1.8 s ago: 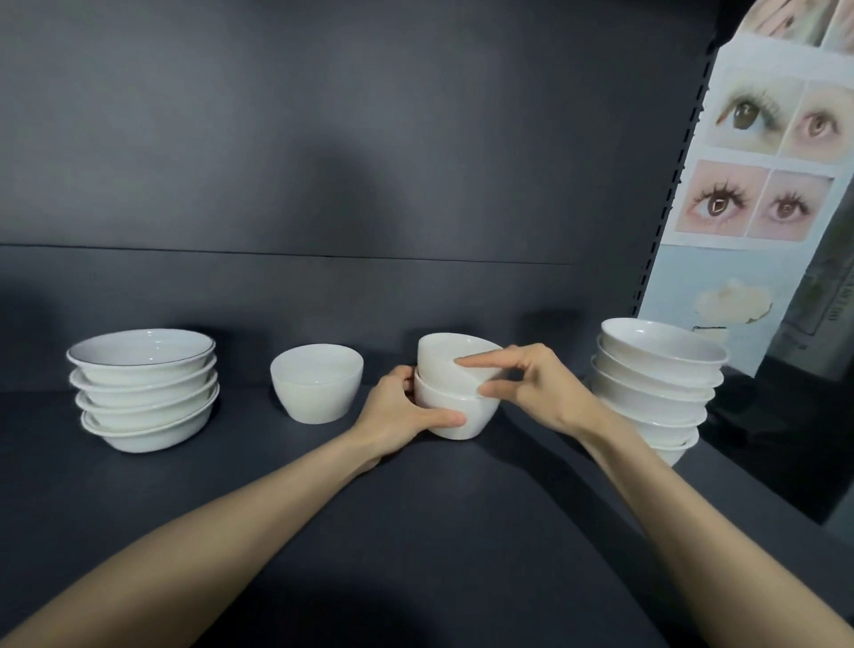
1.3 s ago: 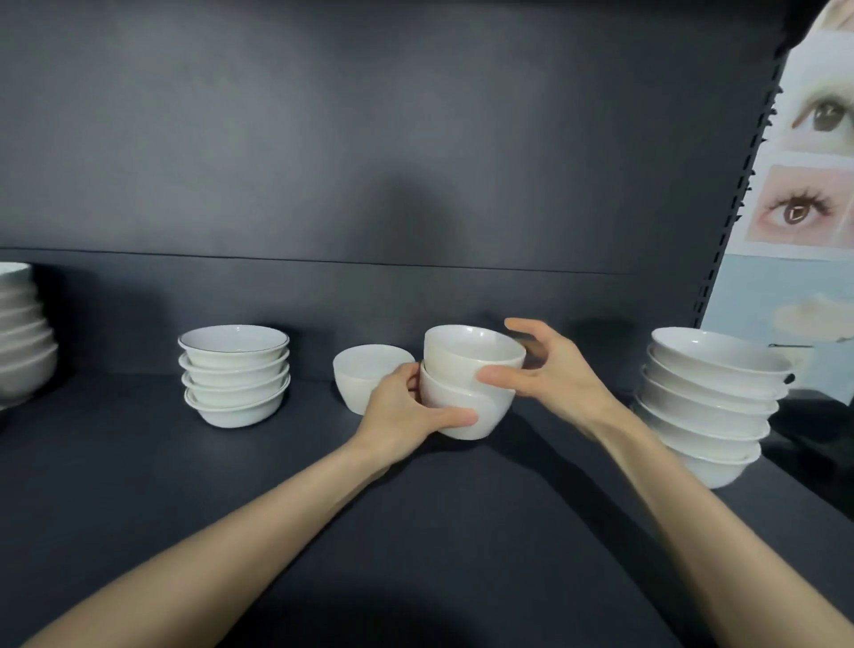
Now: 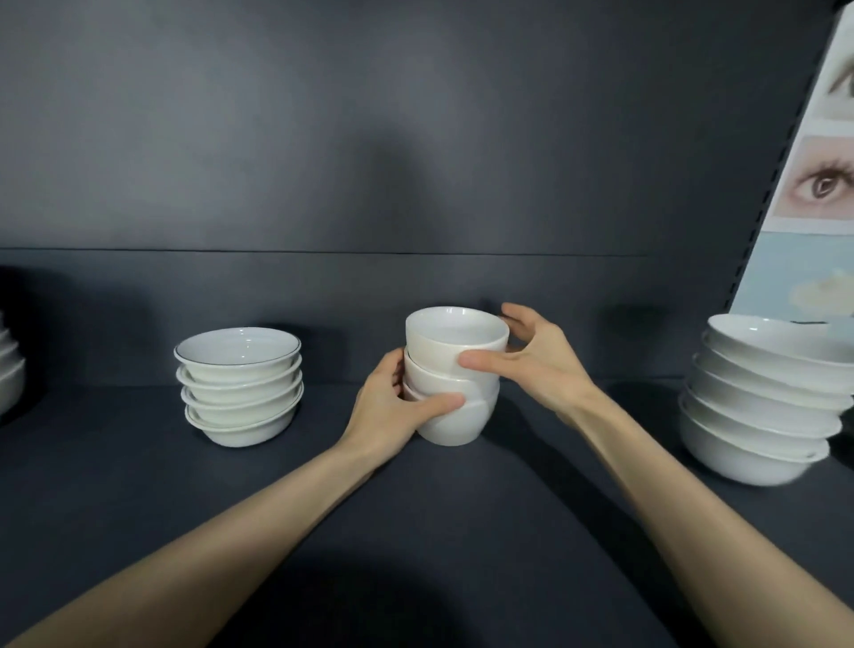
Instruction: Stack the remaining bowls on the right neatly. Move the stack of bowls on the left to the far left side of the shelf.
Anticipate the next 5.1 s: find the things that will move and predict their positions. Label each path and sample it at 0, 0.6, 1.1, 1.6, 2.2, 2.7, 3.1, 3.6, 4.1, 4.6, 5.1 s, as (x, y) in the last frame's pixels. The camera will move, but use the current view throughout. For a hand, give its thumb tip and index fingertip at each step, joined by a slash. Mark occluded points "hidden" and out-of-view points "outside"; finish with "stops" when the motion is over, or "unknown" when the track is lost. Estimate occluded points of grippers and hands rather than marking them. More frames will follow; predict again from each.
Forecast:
left hand: (465, 406)/(427, 351) (466, 405)/(427, 349) (463, 401)/(429, 349) (462, 406)/(432, 347) (274, 417)/(274, 334) outside unknown
right hand: (458, 359)/(499, 301) (470, 364)/(483, 320) (469, 363)/(482, 320) (465, 364)/(481, 327) (404, 378)/(423, 310) outside outside outside outside outside outside

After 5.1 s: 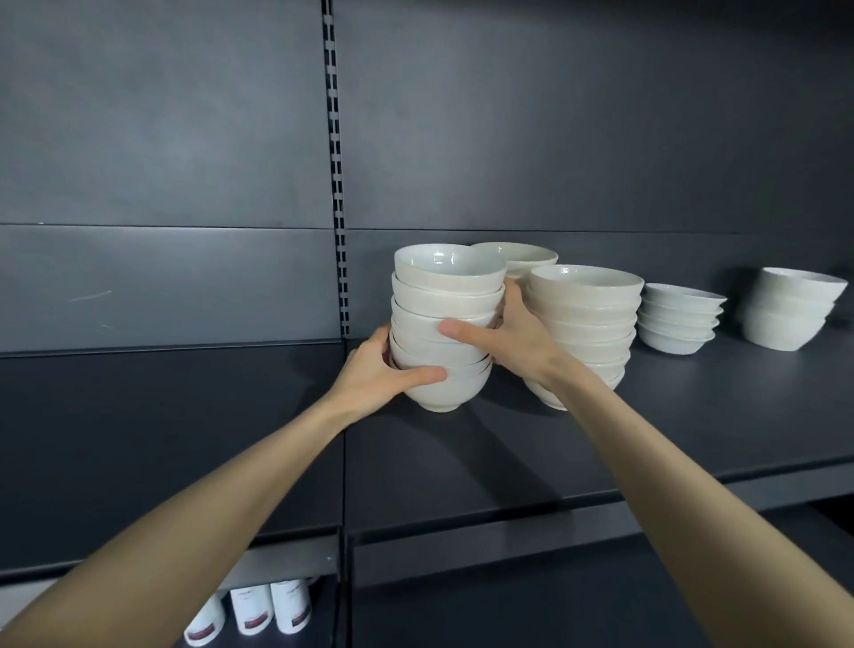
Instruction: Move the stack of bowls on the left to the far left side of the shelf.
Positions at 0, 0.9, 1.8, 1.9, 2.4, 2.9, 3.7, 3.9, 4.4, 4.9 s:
stack of bright white bowls: (444, 327) (445, 327) (240, 301) (159, 301) outside outside outside outside outside outside
left hand: (441, 376)/(417, 329) (458, 397)/(416, 327) (258, 373)/(234, 306) (168, 380)/(145, 305) outside outside outside outside outside outside
right hand: (438, 324)/(477, 272) (446, 318)/(463, 288) (196, 265)/(253, 232) (88, 263)/(156, 231) outside outside outside outside outside outside

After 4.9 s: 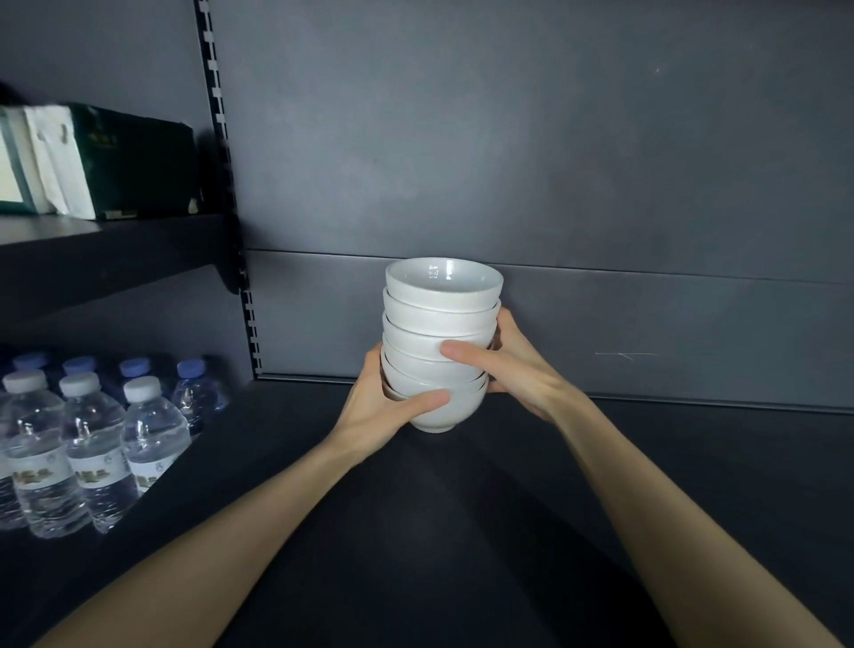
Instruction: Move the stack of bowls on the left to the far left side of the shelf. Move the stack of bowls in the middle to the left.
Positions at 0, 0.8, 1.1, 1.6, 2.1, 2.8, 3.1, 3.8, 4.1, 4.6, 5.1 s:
stack of bright white bowls: (439, 345) (438, 344) (440, 345) (437, 345) (439, 346) (437, 347) (459, 354) stops
left hand: (447, 400)/(409, 340) (449, 389)/(405, 345) (450, 388)/(407, 346) (444, 385)/(406, 349) (447, 389)/(409, 349) (419, 400)/(390, 393) (475, 386)/(444, 365) outside outside outside outside
right hand: (442, 348)/(470, 301) (442, 341)/(462, 299) (441, 343)/(461, 302) (440, 343)/(461, 300) (444, 345)/(467, 300) (464, 340)/(480, 310) (588, 350)/(592, 312) outside unknown

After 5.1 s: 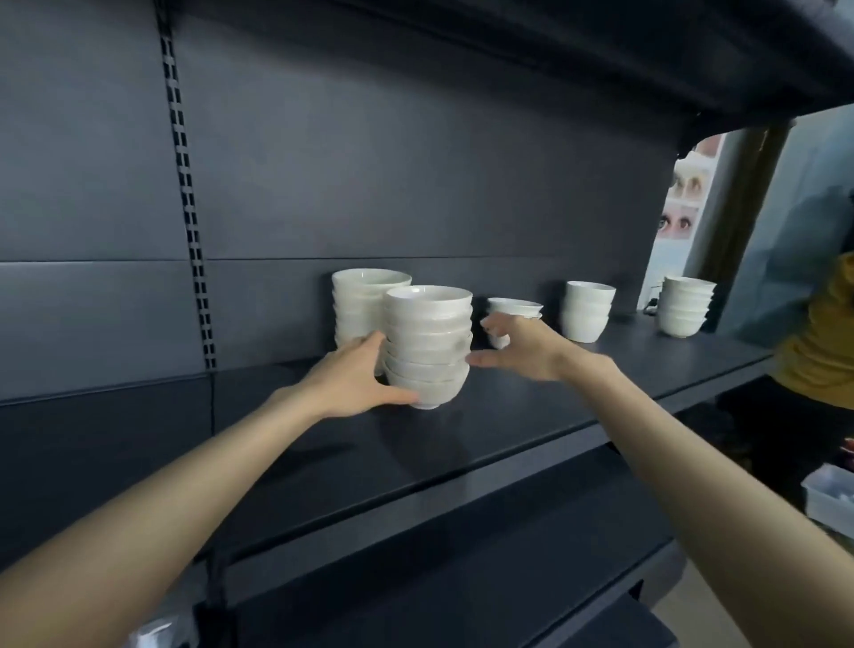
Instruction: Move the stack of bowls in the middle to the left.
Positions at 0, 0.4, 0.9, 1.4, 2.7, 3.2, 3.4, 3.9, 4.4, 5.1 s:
stack of cream bowls: (427, 345) (431, 344) (434, 342) (440, 342) outside hidden hidden hidden hidden outside
left hand: (422, 395)/(398, 341) (457, 374)/(398, 333) (456, 375)/(434, 339) (458, 388)/(441, 340) outside unknown
right hand: (467, 355)/(483, 325) (439, 339)/(450, 301) (443, 342)/(431, 310) (458, 338)/(444, 300) outside unknown

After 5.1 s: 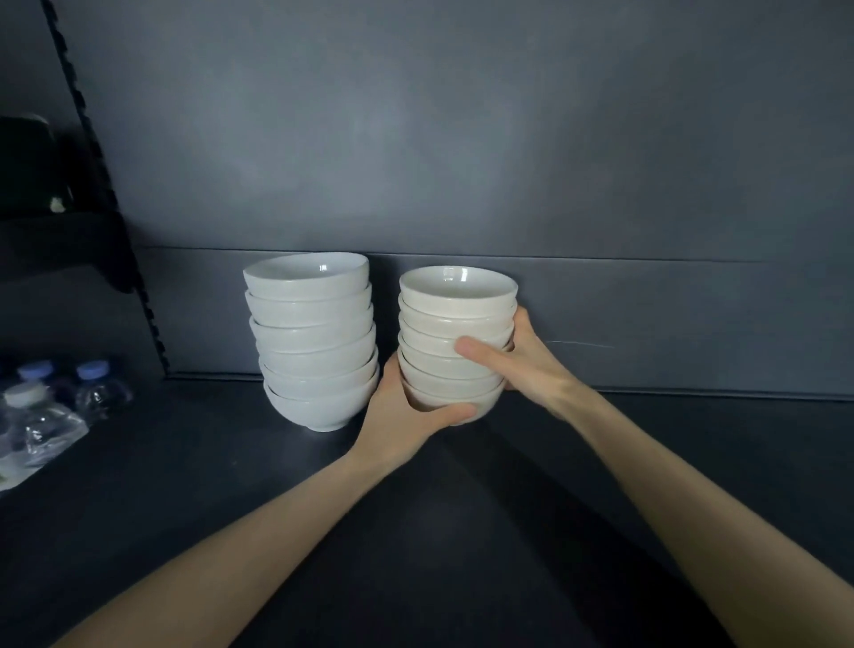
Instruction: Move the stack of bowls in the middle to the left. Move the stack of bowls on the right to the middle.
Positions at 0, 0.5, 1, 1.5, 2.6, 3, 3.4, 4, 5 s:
left hand: (471, 411)/(431, 340) (472, 408)/(429, 338) (472, 408)/(428, 338) (457, 423)/(426, 367) outside outside outside outside outside
right hand: (449, 343)/(486, 298) (457, 342)/(492, 299) (456, 344)/(491, 298) (479, 346)/(513, 302) unknown

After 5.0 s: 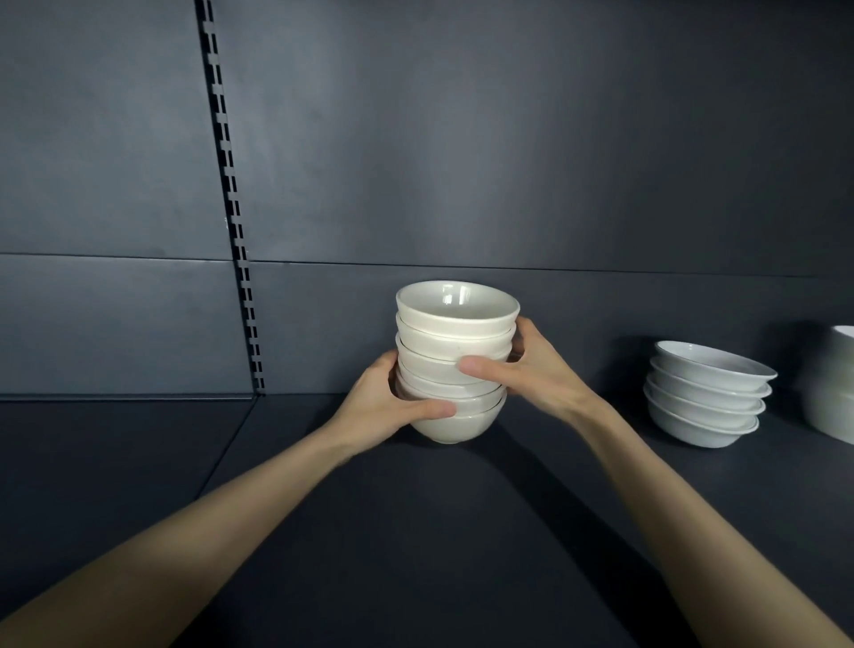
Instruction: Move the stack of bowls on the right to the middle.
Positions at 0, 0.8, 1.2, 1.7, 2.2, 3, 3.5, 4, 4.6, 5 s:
stack of off-white bowls: (454, 361) (455, 362) (455, 361) (453, 361) (450, 363) outside hidden outside outside outside
left hand: (457, 414)/(434, 355) (447, 396)/(432, 353) (446, 396)/(422, 346) (457, 424)/(422, 351) (451, 433)/(440, 364) outside unknown
right hand: (458, 366)/(487, 313) (460, 361)/(483, 317) (460, 362)/(482, 315) (458, 361)/(487, 313) (458, 357)/(479, 312) outside unknown

